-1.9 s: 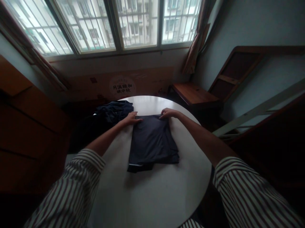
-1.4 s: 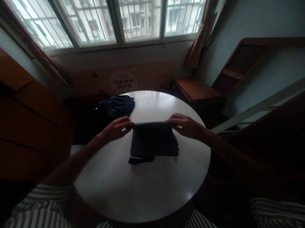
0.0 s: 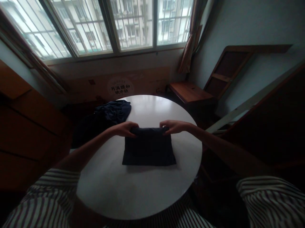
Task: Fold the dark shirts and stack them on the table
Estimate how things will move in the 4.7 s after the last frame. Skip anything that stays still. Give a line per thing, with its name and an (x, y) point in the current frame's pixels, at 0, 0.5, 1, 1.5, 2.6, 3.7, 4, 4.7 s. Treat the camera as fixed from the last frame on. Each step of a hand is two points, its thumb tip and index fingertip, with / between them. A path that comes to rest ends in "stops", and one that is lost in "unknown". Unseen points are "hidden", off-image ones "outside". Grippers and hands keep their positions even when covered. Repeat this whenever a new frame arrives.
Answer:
navy shirt with white stripe: (149, 146) (145, 136) (146, 137) (145, 133) (145, 136) (154, 137) (162, 127) (173, 116)
left hand: (136, 136)/(137, 133) (137, 149)/(142, 142) (133, 134)/(130, 128) (131, 127)/(129, 124) (136, 128)/(136, 124) (143, 125)/(141, 128) (148, 118)/(147, 119) (168, 118)/(168, 115)
right hand: (164, 134)/(162, 131) (170, 143)/(157, 139) (159, 130)/(159, 128) (159, 123)/(158, 122) (152, 123)/(151, 120) (158, 127)/(158, 124) (165, 119)/(164, 115) (165, 108)/(162, 105)

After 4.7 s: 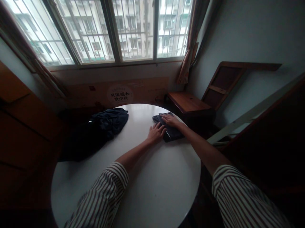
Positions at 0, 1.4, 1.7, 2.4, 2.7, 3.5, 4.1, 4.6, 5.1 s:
black polo shirt: hidden hidden hidden (95, 129) (138, 149) (139, 150) (130, 146) (130, 144) (134, 151)
left hand: (166, 130)/(165, 125) (169, 132)/(167, 128) (123, 125)/(123, 120) (70, 114)/(76, 113) (111, 127)/(120, 129) (126, 143)/(130, 141) (114, 135)/(119, 133) (110, 133)/(110, 127) (70, 110)/(75, 110)
right hand: (163, 119)/(160, 115) (181, 125)/(185, 123) (154, 129)/(153, 126) (139, 141)/(138, 134) (143, 142)/(143, 137) (143, 135)/(142, 138) (142, 137)/(146, 131) (148, 127)/(147, 128) (158, 114)/(161, 111)

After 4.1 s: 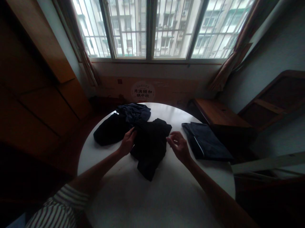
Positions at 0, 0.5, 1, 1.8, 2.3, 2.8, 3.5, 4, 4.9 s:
black polo shirt: (151, 146) (150, 143) (154, 152) (144, 169) (155, 179) (147, 175) (156, 143) (158, 155) (152, 161)
left hand: (137, 130)/(141, 129) (133, 127)/(134, 121) (106, 97)/(108, 98) (116, 151)/(106, 139) (149, 197)/(162, 179) (122, 159)/(126, 158) (152, 189)/(153, 163) (113, 197)/(130, 195) (129, 100)/(131, 99)
right hand: (165, 140)/(169, 135) (174, 131)/(172, 132) (190, 120)/(192, 117) (178, 178)/(177, 179) (151, 146)/(141, 144) (196, 138)/(194, 133) (176, 176)/(170, 156) (199, 200)/(190, 195) outside/(134, 219)

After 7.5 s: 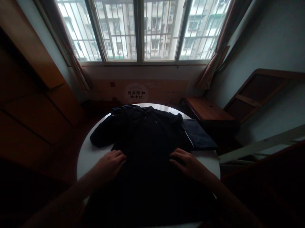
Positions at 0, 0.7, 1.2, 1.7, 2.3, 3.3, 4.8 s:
black polo shirt: (150, 163) (157, 159) (159, 160) (160, 160) (154, 158) hidden (156, 159)
left hand: (122, 165)/(125, 164) (152, 118)/(151, 114) (152, 118)/(151, 114) (152, 118)/(150, 115) (146, 129)/(148, 128) unknown
right hand: (173, 162)/(170, 160) (154, 122)/(154, 118) (175, 116)/(182, 114) (182, 112)/(184, 108) (166, 202)/(157, 176) (120, 227)/(125, 214) (173, 113)/(177, 110)

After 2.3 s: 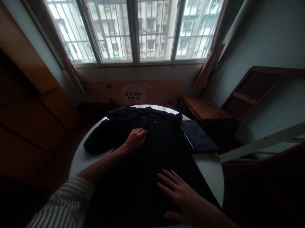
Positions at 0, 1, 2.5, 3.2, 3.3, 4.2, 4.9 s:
black polo shirt: (152, 165) hidden (155, 164) (155, 165) (155, 164) (148, 170) (148, 168)
right hand: (167, 215)/(157, 185) outside (171, 114)/(175, 111) (169, 120)/(169, 119) (170, 118)/(171, 117) (215, 216)/(194, 205) (200, 218)/(182, 210)

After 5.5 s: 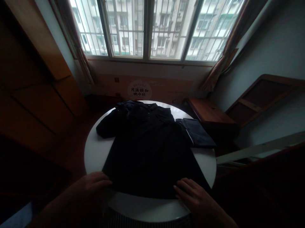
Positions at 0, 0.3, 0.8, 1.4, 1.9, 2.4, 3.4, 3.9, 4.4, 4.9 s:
black polo shirt: (151, 154) (151, 153) (150, 152) (150, 151) (151, 152) (151, 148) (148, 154) (148, 157) (150, 160) (148, 156)
left hand: (103, 187)/(114, 186) (101, 191)/(111, 192) (84, 177)/(98, 172) (88, 181)/(102, 173) (100, 181)/(107, 183) (101, 173)/(105, 178) unknown
right hand: (180, 194)/(173, 188) (180, 193)/(173, 191) (179, 197)/(172, 193) (175, 194)/(169, 192) (147, 204)/(149, 175) (140, 184)/(139, 177) (196, 196)/(183, 191) (212, 200)/(192, 189) (197, 175)/(193, 171) (168, 112)/(172, 113)

